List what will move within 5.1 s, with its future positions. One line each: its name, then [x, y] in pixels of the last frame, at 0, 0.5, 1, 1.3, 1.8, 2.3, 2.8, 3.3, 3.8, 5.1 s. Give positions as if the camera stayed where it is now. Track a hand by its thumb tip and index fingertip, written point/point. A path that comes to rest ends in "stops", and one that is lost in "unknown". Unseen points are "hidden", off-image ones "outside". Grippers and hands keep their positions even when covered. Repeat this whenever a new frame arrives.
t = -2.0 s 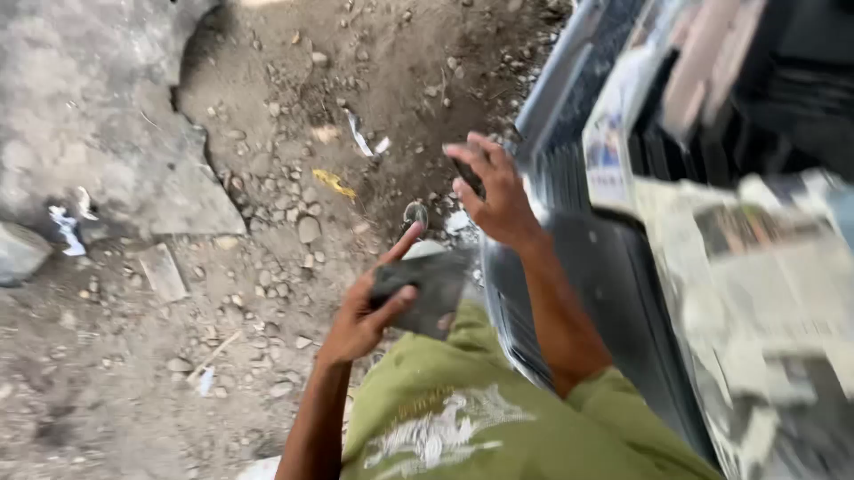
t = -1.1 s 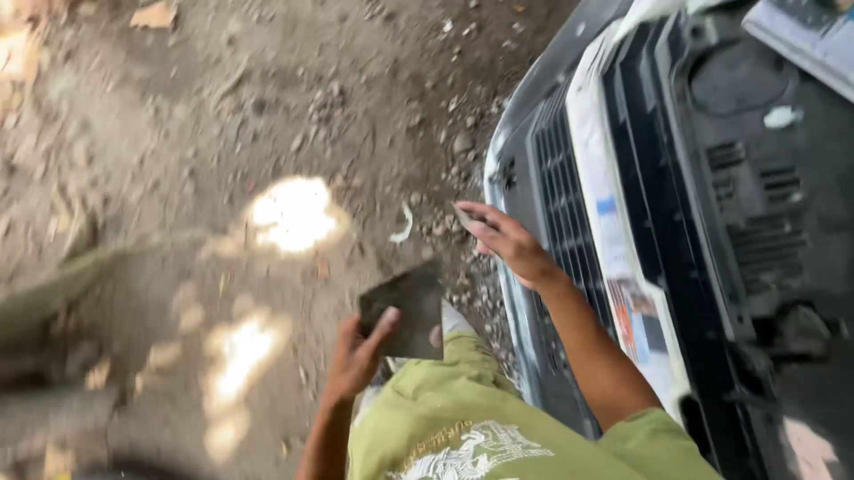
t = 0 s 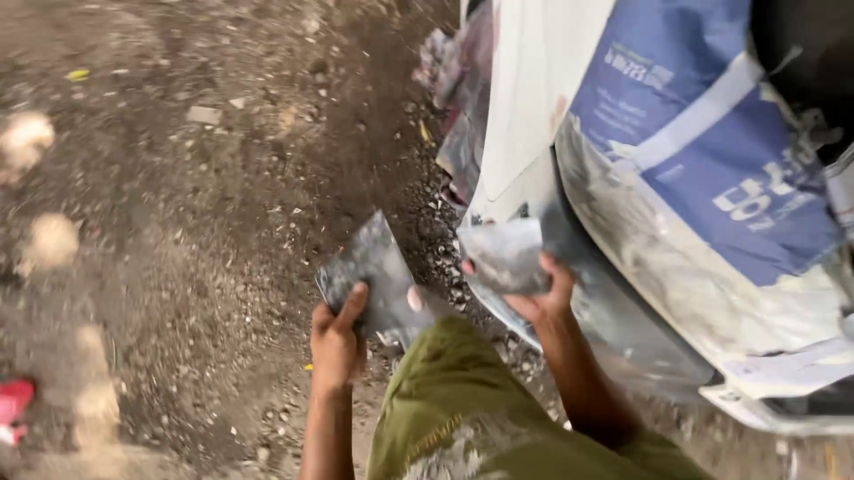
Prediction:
large gray metal putty plate: [375, 280] [352, 204] [325, 25] [341, 1] outside outside outside outside outside outside
small metal putty spreader: [504, 256] [456, 192] [363, 66] [393, 43] outside outside outside outside outside [454, 11]
left hand: [362, 288]/[368, 287] [340, 213]/[348, 221] [309, 21]/[322, 27] outside outside outside outside outside outside outside
right hand: [546, 258]/[513, 222] [495, 179]/[463, 164] [346, 89]/[355, 47] [389, 57]/[441, 1] [393, 9]/outside outside outside outside outside [441, 9]/[457, 1]

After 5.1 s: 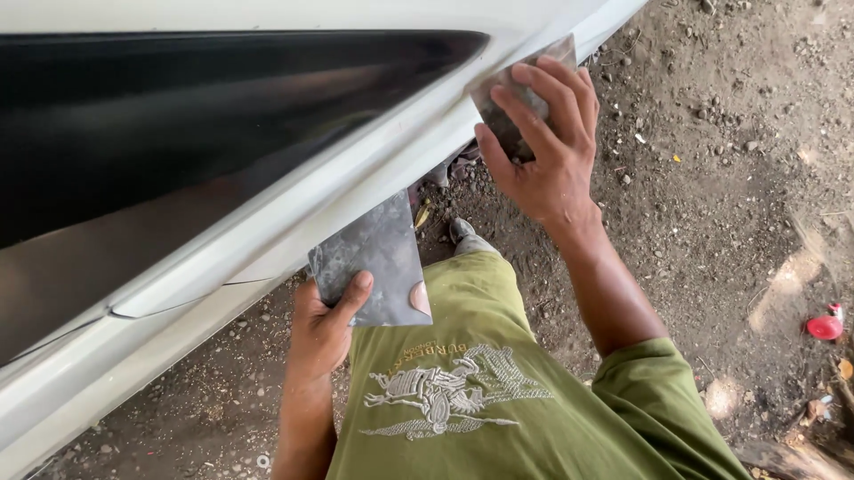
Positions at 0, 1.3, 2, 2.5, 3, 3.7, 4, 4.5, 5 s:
large gray metal putty plate: [375, 265] [384, 277] [386, 275] [390, 279] [376, 282] [374, 275] [377, 272] [417, 233] [478, 261]
small metal putty spreader: [524, 97] [528, 80] [543, 109] [541, 92] [526, 93] [535, 103] [528, 87] [484, 291] [499, 315]
left hand: [365, 282]/[368, 282] [378, 290]/[376, 301] [378, 290]/[380, 297] [382, 293]/[381, 306] [366, 295]/[370, 297] [365, 287]/[367, 296] [368, 284]/[373, 292] [413, 216]/[401, 217] [470, 288]/[478, 274]
right hand: [482, 128]/[498, 92] [488, 113]/[501, 70] [506, 130]/[519, 93] [506, 125]/[517, 86] [479, 113]/[492, 82] [488, 118]/[504, 83] [490, 93]/[508, 57] [499, 325]/[489, 291] [476, 335]/[477, 307]

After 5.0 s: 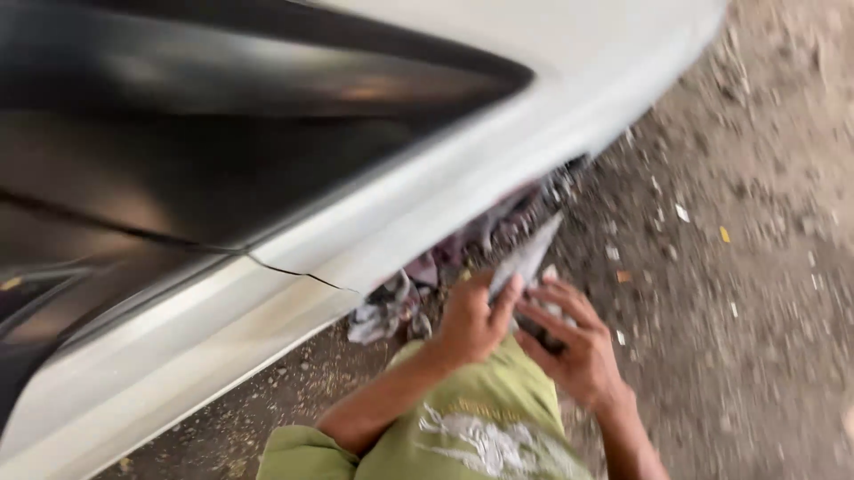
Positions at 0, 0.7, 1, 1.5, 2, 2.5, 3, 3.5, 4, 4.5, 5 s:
large gray metal putty plate: [524, 257] [463, 262] [439, 226] [470, 265] [515, 271] [508, 270] [497, 272] [489, 271] [481, 273] [479, 273] [436, 266]
small metal putty spreader: [544, 313] [583, 291] [557, 266] outside outside outside outside outside outside outside [602, 245]
left hand: [518, 279]/[524, 272] [447, 261]/[432, 261] [428, 241]/[429, 246] [467, 279]/[475, 289] [514, 282]/[524, 294] [508, 283]/[518, 301] [496, 282]/[505, 301] [485, 281]/[495, 301] [479, 283]/[492, 299] [474, 283]/[485, 299] [424, 285]/[448, 286]
right hand: [523, 334]/[524, 304] [558, 322]/[550, 295] [541, 319]/[522, 295] [578, 72]/[544, 57] [503, 42]/[467, 36] [575, 22]/[565, 5] [485, 89]/[430, 73] [494, 49]/[484, 37] [452, 51]/[415, 25] [431, 60]/[392, 27] [595, 310]/[558, 286]

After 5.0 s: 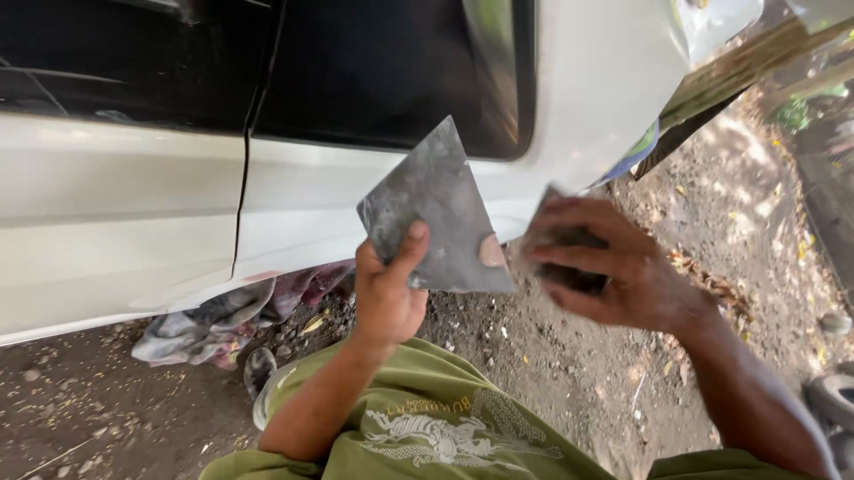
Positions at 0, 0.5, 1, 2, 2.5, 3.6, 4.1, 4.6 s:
large gray metal putty plate: [435, 217] [391, 223] [409, 251] [410, 254] [412, 257] [417, 245] [472, 291] [460, 288]
small metal putty spreader: [568, 244] [588, 184] hidden hidden hidden [582, 252] [490, 344] [537, 353]
left hand: [421, 227]/[430, 242] [386, 249]/[381, 281] [402, 267]/[403, 283] [404, 270]/[404, 289] [405, 272]/[405, 292] [408, 260]/[402, 286] [461, 314]/[464, 316] [425, 310]/[451, 283]
right hand: [537, 301]/[528, 266] [566, 242]/[544, 212] [611, 26]/[577, 3] [613, 13]/outside [625, 37]/outside [538, 298]/[538, 258] [458, 362]/[468, 332] [507, 368]/[519, 340]

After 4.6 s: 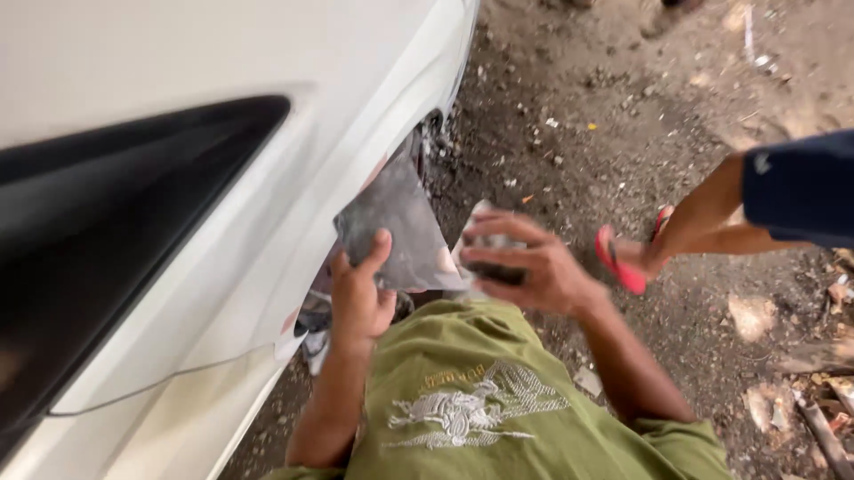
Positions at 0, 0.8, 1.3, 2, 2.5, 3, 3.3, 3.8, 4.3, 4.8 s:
large gray metal putty plate: [398, 229] [425, 153] [426, 131] [427, 126] [424, 126] [425, 127] [431, 118] [434, 120] [429, 124] [437, 76]
small metal putty spreader: [492, 251] [493, 75] outside outside outside outside [456, 2] [453, 5] outside [498, 74]
left hand: [387, 276]/[384, 238] [420, 150]/[417, 149] [421, 131]/[420, 132] [424, 125]/[424, 132] [421, 124]/[423, 132] [422, 126]/[424, 135] [428, 117]/[431, 127] [431, 117]/[434, 128] [426, 121]/[429, 132] [435, 77]/[434, 89]
right hand: [474, 288]/[463, 258] [495, 88]/[491, 61] outside outside [442, 5]/outside outside [441, 18]/outside [436, 23]/outside [436, 1]/outside [508, 106]/[493, 80]

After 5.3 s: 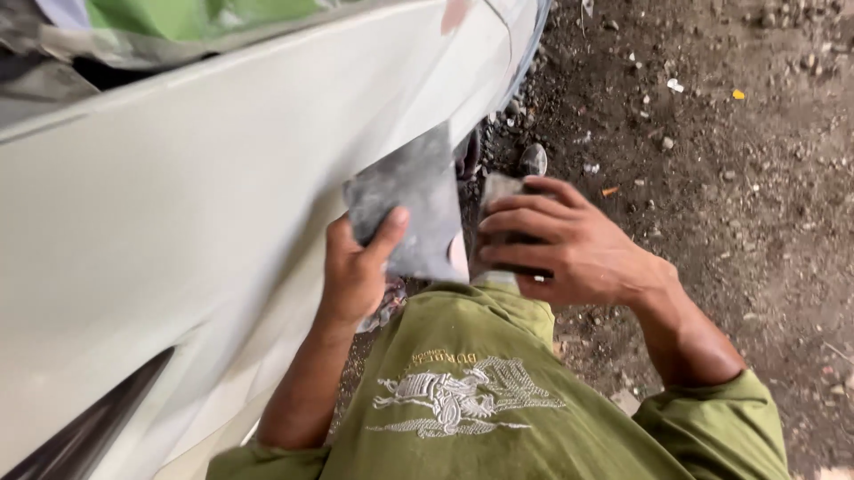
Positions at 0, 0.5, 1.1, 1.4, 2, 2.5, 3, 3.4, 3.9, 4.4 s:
large gray metal putty plate: [410, 209] [405, 229] [397, 229] [396, 227] [431, 191] [419, 213] stops
small metal putty spreader: [512, 227] [466, 53] [450, 48] [473, 100] [531, 223] [498, 55] [477, 24] [487, 29] stops
left hand: [410, 215]/[406, 233] [397, 237]/[405, 231] [386, 238]/[394, 233] [388, 237]/[396, 232] [422, 197]/[423, 207] [410, 219]/[412, 232] [417, 215]/[418, 226] [420, 217]/[417, 241] stops
right hand: [514, 275]/[481, 254] [437, 79]/[455, 26] [420, 71]/[440, 20] [452, 130]/[457, 81] [532, 266]/[507, 244] [479, 113]/[473, 72] [457, 81]/[452, 48] [470, 88]/[463, 54] [461, 81]/[458, 49] [462, 85]/[461, 47]

